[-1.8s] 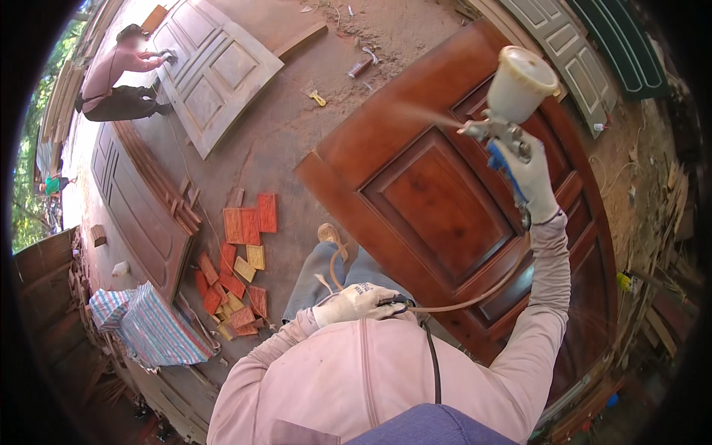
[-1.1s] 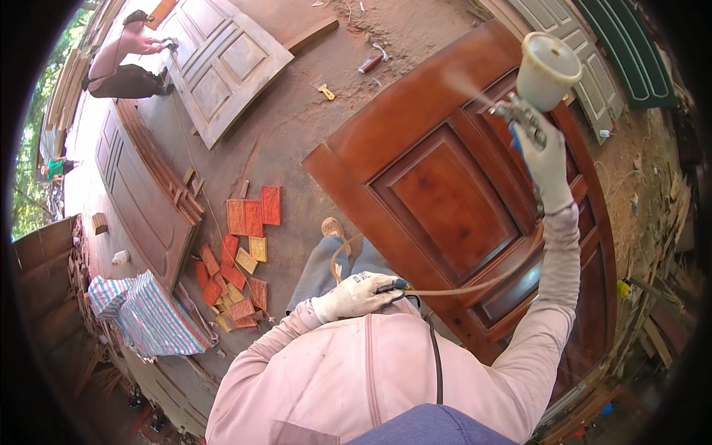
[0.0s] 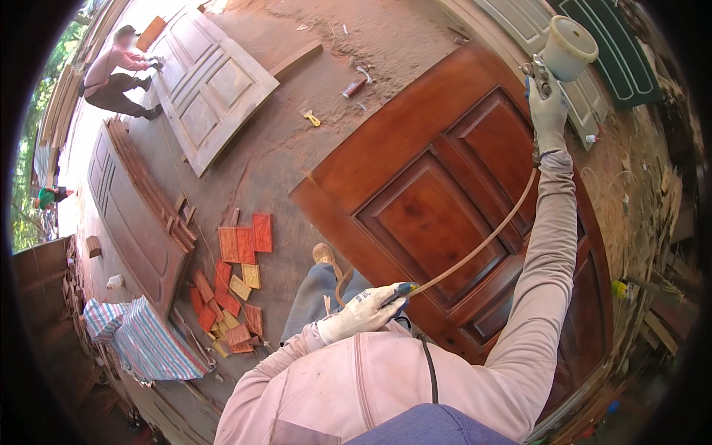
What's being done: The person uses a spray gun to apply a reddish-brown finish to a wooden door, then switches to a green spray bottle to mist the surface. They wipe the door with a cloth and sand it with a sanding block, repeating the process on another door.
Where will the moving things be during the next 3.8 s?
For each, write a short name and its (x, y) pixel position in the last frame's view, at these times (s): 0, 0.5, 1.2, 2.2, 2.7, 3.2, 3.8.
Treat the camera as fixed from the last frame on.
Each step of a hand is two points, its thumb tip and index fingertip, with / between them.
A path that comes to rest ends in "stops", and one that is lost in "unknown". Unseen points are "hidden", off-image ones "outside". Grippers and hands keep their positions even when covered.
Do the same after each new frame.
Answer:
metal spray gun with white cup: (548, 71) (543, 98) (566, 122) (422, 186) (361, 64) (418, 106) (342, 152)
long tan air hose: (485, 243) (498, 278) (509, 289) hidden hidden (240, 103) (244, 37)
left hand: (404, 302)/(413, 287) (408, 317)/(414, 307) (414, 320)/(416, 311) (247, 244)/(259, 233) (243, 142)/(262, 134) (264, 68)/(272, 73) (288, 26)/(291, 35)
right hand: (529, 79)/(535, 69) (531, 105)/(529, 101) (556, 129)/(555, 120) (381, 130)/(405, 113) (350, 27)/(383, 31) (398, 95)/(426, 103) (343, 135)/(352, 151)

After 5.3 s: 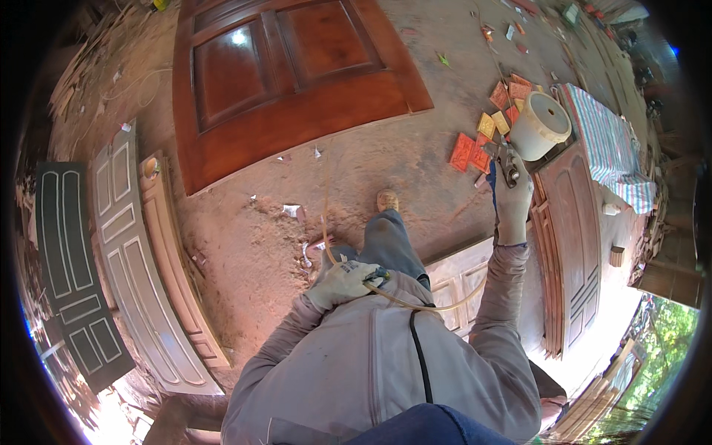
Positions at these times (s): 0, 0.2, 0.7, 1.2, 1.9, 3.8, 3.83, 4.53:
metal spray gun with white cup: (515, 154) (505, 150) (505, 69) (504, 14) outside outside outside outside
long tan air hose: (445, 308) (464, 304) (541, 188) (544, 115) (546, 68) outside outside outside
left hand: (377, 281)/(379, 271) (396, 274)/(398, 264) (471, 206)/(467, 192) (503, 157)/(496, 156) (519, 111)/(512, 114) (475, 22)/(467, 26) (473, 21)/(465, 24) outside/(447, 5)
right hand: (500, 162)/(505, 149) (494, 167)/(491, 155) (509, 92)/(504, 81) (506, 30)/(500, 17) (498, 5)/outside outside outside outside

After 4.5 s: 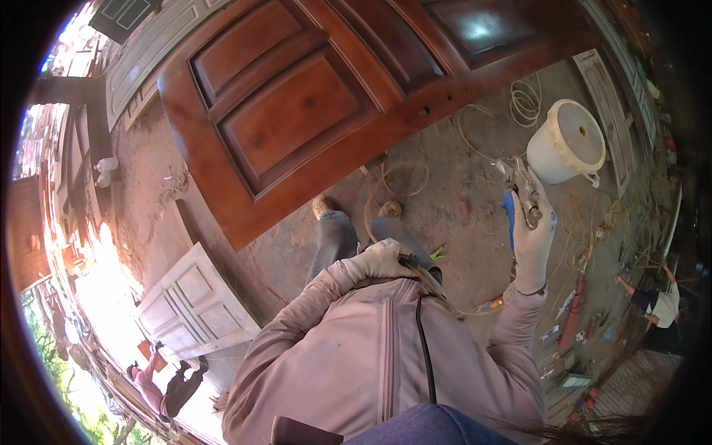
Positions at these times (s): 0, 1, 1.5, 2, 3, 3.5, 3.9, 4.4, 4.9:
metal spray gun with white cup: (532, 176) (494, 159) outside (497, 189) (599, 132) (606, 137) (601, 123) (629, 104) (636, 87)
long tan air hose: (467, 314) (356, 303) (324, 197) (364, 319) (548, 243) (551, 241) (590, 209) (618, 175) (625, 148)
left hand: (414, 275)/(411, 262) (318, 265)/(326, 261) (324, 257)/(325, 259) (334, 270)/(342, 263) (484, 238)/(481, 230) (495, 221)/(492, 214) (544, 189)/(538, 184) (574, 173)/(567, 169) (589, 147)/(581, 146)
right hand: (514, 194)/(523, 171) (468, 151)/(471, 148) outside (465, 194)/(469, 191) (587, 142)/(592, 125) (593, 141)/(597, 135) (602, 132)/(599, 121) (625, 109)/(624, 100) (631, 90)/(632, 83)

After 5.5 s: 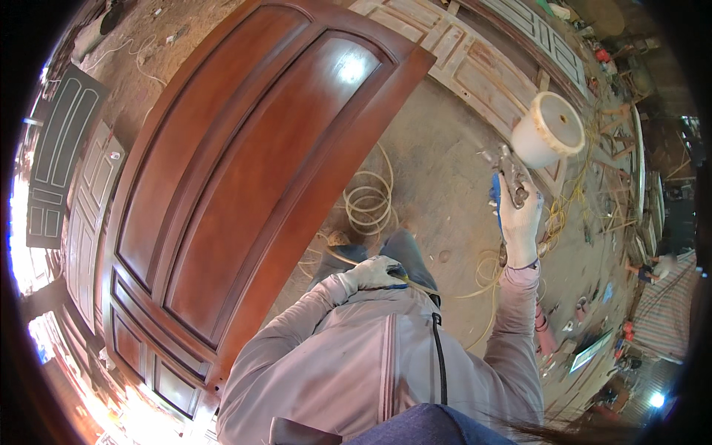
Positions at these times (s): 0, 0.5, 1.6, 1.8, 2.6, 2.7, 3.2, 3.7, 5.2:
metal spray gun with white cup: (518, 165) (513, 72) outside outside (224, 148) (200, 177) (167, 232) (144, 352) outside
long tan air hose: (463, 296) (513, 187) (468, 112) (458, 118) (352, 269) (343, 284) (299, 321) (239, 397) outside
left hand: (402, 284)/(401, 274) (449, 203)/(441, 196) (454, 170)/(435, 175) (445, 174)/(429, 180) (360, 315)/(355, 310) (356, 322)/(349, 316) (323, 349)/(317, 342) (272, 400)/(261, 397) unknown
right hand: (497, 180)/(503, 181) (506, 88)/(507, 86) (390, 3)/outside (389, 0)/outside (229, 167)/(218, 151) (205, 192)/(193, 176) (166, 246)/(158, 234) (148, 360)/(142, 346) outside

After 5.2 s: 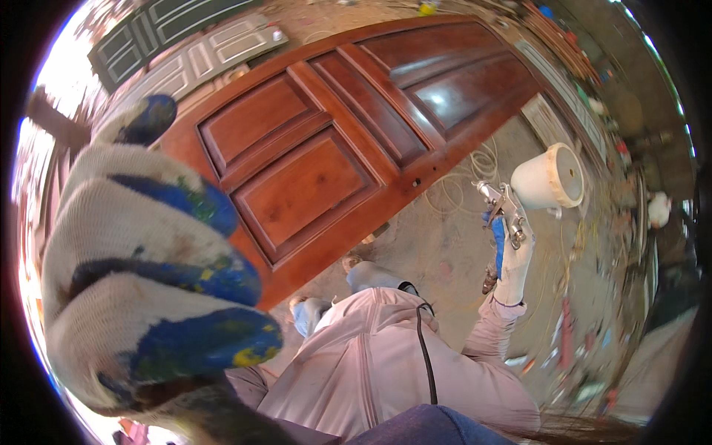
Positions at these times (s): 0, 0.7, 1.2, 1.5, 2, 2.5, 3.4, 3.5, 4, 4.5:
metal spray gun with white cup: (513, 200) (432, 291) (442, 330) (384, 329) (333, 313) (336, 315) (412, 312) (447, 302) (564, 212) (507, 100)
long tan air hose: (451, 191) (409, 205) (427, 227) (403, 236) (393, 243) (399, 238) (410, 238) (418, 233) (489, 201) (495, 227)
left hand: (241, 346)/(195, 262) outside (364, 411)/(367, 389) (341, 350)/(355, 323) (331, 336)/(342, 318) (329, 336)/(346, 318) (342, 332)/(341, 315) (355, 332)/(352, 314) (451, 316)/(449, 300) (433, 265)/(420, 268)
right hand: (500, 215)/(507, 195) (429, 322)/(446, 301) (423, 353)/(434, 338) (372, 346)/(380, 324) (331, 342)/(330, 327) (330, 346)/(333, 334) (401, 333)/(408, 309) (433, 327)/(441, 303) (548, 239)/(556, 225) (511, 119)/(503, 104)

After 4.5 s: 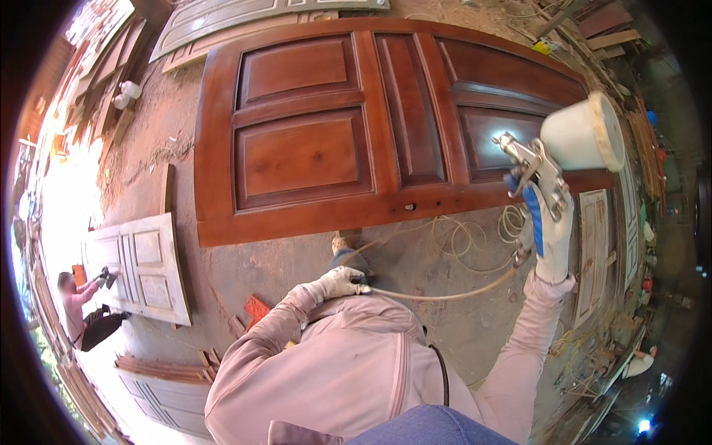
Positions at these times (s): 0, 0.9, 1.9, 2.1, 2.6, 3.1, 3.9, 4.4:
metal spray gun with white cup: (542, 159) (462, 13) (446, 4) (460, 7) (462, 3) (502, 30) (490, 64) (438, 98)
long tan air hose: (445, 298) (529, 137) (519, 116) (520, 125) (517, 125) (548, 145) (552, 168) (507, 214)
left hand: (371, 292)/(360, 286) (500, 207)/(488, 208) (505, 189)/(492, 193) (503, 197)/(490, 201) (493, 204)/(480, 205) (500, 204)/(490, 208) (499, 209)/(484, 210) (431, 260)/(422, 259)
right hand: (533, 185)/(533, 162) (461, 26)/(451, 17) (442, 11)/(437, 7) (457, 12)/(453, 12) (458, 7)/(453, 6) (498, 36)/(492, 30) (500, 80)/(485, 65) (447, 112)/(434, 102)

